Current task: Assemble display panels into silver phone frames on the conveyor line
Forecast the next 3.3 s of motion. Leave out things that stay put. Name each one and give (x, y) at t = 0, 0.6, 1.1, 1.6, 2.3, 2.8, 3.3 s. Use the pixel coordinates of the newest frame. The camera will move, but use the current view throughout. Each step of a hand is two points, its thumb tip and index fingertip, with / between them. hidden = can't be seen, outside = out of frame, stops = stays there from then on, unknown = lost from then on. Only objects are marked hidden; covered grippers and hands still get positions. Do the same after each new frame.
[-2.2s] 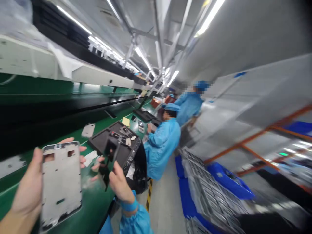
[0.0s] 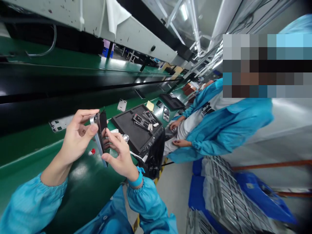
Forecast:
black display panel: (104, 135) (101, 160) (108, 161) (86, 146) (78, 138) (76, 135) (102, 148)
left hand: (99, 126)/(98, 114) (108, 126)/(118, 131) (120, 144)/(122, 139) (76, 110)/(86, 114) unknown
right hand: (98, 158)/(103, 130) (126, 131)/(108, 144) (121, 139)/(119, 151) (110, 160)/(107, 171) (91, 158)/(97, 167) (99, 153)/(96, 164) (124, 136)/(105, 140)

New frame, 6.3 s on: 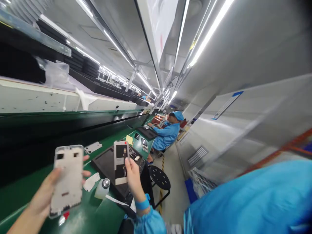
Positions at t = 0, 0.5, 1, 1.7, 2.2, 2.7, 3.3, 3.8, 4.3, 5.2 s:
silver phone frame: (67, 180) (92, 186) (99, 194) (20, 183) (56, 207) (51, 212) (56, 188) (51, 201) (56, 198) (63, 193)
black display panel: (121, 162) (93, 160) (100, 164) (51, 147) (87, 166) (124, 183) (95, 200) (97, 204) (87, 197) (72, 186)
left hand: (64, 162)/(78, 157) (99, 196)/(95, 162) (101, 203)/(102, 173) (9, 186)/(44, 171) (33, 204)/(83, 187) (31, 179)/(81, 178) (36, 170)/(53, 145) (26, 195)/(52, 158) unknown
right hand: (125, 158)/(120, 165) (109, 161)/(97, 152) (107, 157)/(106, 161) (63, 216)/(65, 222) unknown

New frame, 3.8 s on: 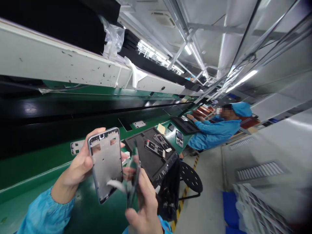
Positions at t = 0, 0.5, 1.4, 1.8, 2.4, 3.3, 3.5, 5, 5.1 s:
silver phone frame: (106, 164) (109, 163) (112, 161) hidden hidden hidden hidden hidden hidden
black display panel: (133, 177) (125, 168) (114, 156) (111, 171) (128, 187) (108, 189) (106, 178) (116, 133) (116, 133)

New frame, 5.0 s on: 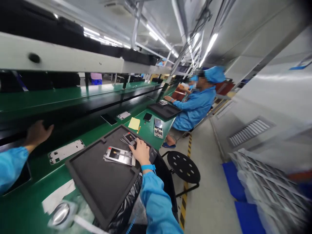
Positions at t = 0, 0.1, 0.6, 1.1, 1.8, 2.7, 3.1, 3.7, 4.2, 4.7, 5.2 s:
silver phone frame: (124, 115) (124, 115) (126, 115) (97, 119) outside (45, 230) outside (8, 179) outside outside outside
black display panel: (131, 139) (131, 139) (131, 139) (136, 140) outside outside hidden outside outside hidden hidden
left hand: (71, 119)/(65, 118) (90, 117)/(86, 114) (128, 117)/(125, 112) (85, 100)/(92, 104) unknown

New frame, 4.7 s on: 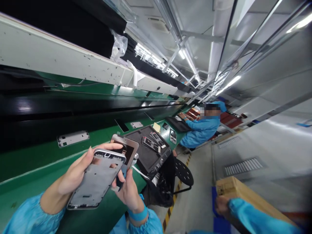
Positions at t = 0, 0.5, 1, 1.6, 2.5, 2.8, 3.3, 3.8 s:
silver phone frame: (97, 179) (91, 177) (94, 155) (99, 154) hidden hidden hidden hidden
black display panel: (124, 155) (149, 169) (122, 167) (113, 158) (95, 161) (106, 180) (106, 177) (95, 167)
left hand: (91, 147)/(118, 144) (79, 136)/(108, 139) (75, 125)/(92, 122) (90, 140)/(93, 130) (93, 131)/(109, 134) (115, 147)/(125, 151) (121, 155)/(118, 146) (96, 138)/(95, 130)
right hand: (129, 169)/(116, 182) (152, 192)/(130, 171) (125, 196)/(122, 164) (113, 190)/(115, 154) (120, 151)/(107, 142) (132, 150)/(122, 166) (130, 160)/(112, 171) (112, 191)/(113, 207)

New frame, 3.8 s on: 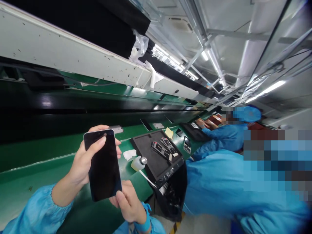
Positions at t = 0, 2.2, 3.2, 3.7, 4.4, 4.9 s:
black display panel: (103, 165) (127, 129) stops
silver phone frame: (158, 125) (158, 125) (130, 125) (109, 173) (92, 146) (99, 171)
black display panel: hidden (172, 143) (186, 141) (143, 149) (107, 115) (129, 139)
right hand: (119, 193)/(118, 209) (172, 147)/(176, 145) (186, 141)/(186, 144) (158, 156)/(152, 145) (116, 159)/(117, 164) (141, 157)/(120, 150)

